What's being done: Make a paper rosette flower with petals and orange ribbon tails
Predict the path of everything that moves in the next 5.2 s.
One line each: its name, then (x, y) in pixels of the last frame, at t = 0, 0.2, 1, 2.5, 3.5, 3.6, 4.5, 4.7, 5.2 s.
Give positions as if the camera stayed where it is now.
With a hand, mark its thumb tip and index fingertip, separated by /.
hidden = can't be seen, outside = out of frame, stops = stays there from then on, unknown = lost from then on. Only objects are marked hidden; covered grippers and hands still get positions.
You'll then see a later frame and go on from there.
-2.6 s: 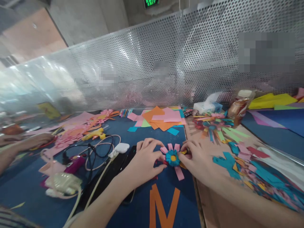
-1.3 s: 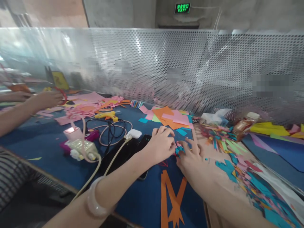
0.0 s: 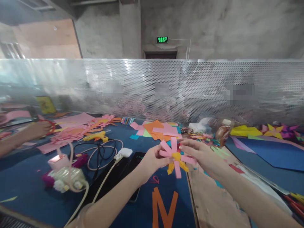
pink and teal paper flower: (176, 156) (175, 157) (175, 157) (174, 165) (179, 155) (179, 154) (178, 157) stops
small red paper petal: hidden hidden hidden (152, 154) (174, 177) (176, 174) (172, 166) stops
left hand: (175, 159)/(173, 152) (175, 159)/(173, 151) (176, 159)/(173, 153) (150, 153)/(151, 153) (176, 181)/(173, 183) (179, 178)/(176, 178) (182, 172)/(176, 172) (181, 172)/(176, 174) (183, 173)/(169, 167)
right hand: (180, 145)/(177, 146) (177, 149)/(175, 150) (177, 150)/(175, 152) (181, 160)/(177, 160) (180, 149)/(182, 147) (180, 148)/(182, 146) (180, 150)/(181, 147) stops

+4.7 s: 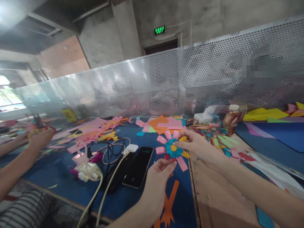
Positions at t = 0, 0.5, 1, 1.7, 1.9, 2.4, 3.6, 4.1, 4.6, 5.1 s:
pink and teal paper flower: (173, 148) (173, 149) (172, 150) (172, 150) (172, 151) (174, 149) (181, 146) (182, 145) (180, 147) (179, 151)
small red paper petal: (167, 157) (167, 159) (167, 160) hidden hidden hidden (177, 155) (184, 136) hidden hidden
left hand: (176, 162)/(173, 163) (178, 162)/(167, 157) (178, 162)/(173, 158) (175, 154)/(171, 155) (177, 155)/(170, 156) (176, 154)/(173, 154) (179, 164)/(171, 149) (178, 142)/(173, 126) (179, 142)/(173, 128) (179, 146)/(170, 128)
right hand: (173, 142)/(177, 138) (173, 143)/(177, 140) (173, 144)/(177, 140) (175, 145)/(177, 141) (175, 146)/(177, 142) (175, 144)/(178, 139) (181, 140)/(181, 134) (182, 145)/(178, 147) (182, 138)/(182, 140) (182, 141)/(182, 143)

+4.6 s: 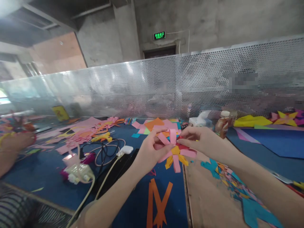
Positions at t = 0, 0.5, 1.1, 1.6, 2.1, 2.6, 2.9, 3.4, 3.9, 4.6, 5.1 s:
pink and teal paper flower: (175, 149) (174, 153) (173, 155) (174, 155) (168, 146) (168, 155) (166, 164) (166, 162) (166, 168) stops
orange paper ribbon tail: (158, 199) (158, 199) (158, 199) (158, 199) (158, 199) (158, 199) (155, 186) (167, 198) (175, 199) (174, 201) (172, 198)
orange paper ribbon tail: (165, 200) (165, 200) (165, 200) (165, 200) (165, 200) (165, 200) (168, 189) (169, 194) (167, 213) (165, 214) (165, 199)
left hand: (174, 145)/(169, 131) (174, 148)/(166, 130) (173, 150)/(167, 130) (174, 150)/(167, 131) (169, 144)/(164, 128) (156, 161)/(157, 162) (166, 220)/(171, 210) (164, 221)/(172, 207) (173, 222)/(172, 202) outside/(174, 198) (156, 226)/(167, 221)
right hand: (177, 140)/(177, 142) (177, 143)/(177, 145) (176, 143)/(177, 147) (176, 145)/(177, 148) (172, 145)/(171, 145) (175, 156)/(172, 158) (172, 169)/(168, 166) (171, 165)/(171, 166) (169, 176)/(165, 175) (168, 175)/(166, 176) (183, 208)/(172, 202)

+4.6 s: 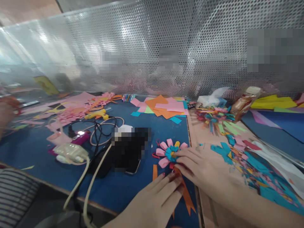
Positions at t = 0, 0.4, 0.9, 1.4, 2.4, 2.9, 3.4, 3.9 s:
orange paper ribbon tail: (155, 174) (155, 174) (155, 174) (156, 185) (160, 184) (167, 183) (168, 183) (168, 180)
orange paper ribbon tail: (185, 192) (184, 191) (182, 194) (186, 200) (192, 186) (191, 184) stops
orange paper ribbon tail: (173, 203) (173, 188) (175, 187) stops
left hand: outside/(185, 187) (165, 219)/(176, 210) unknown
right hand: (179, 162)/(175, 162) (200, 205)/(183, 192) (190, 201)/(178, 188) (201, 210)/(187, 199) (207, 201)/(191, 191) (189, 163)/(183, 163) (191, 163)/(183, 167) (194, 164)/(186, 166)

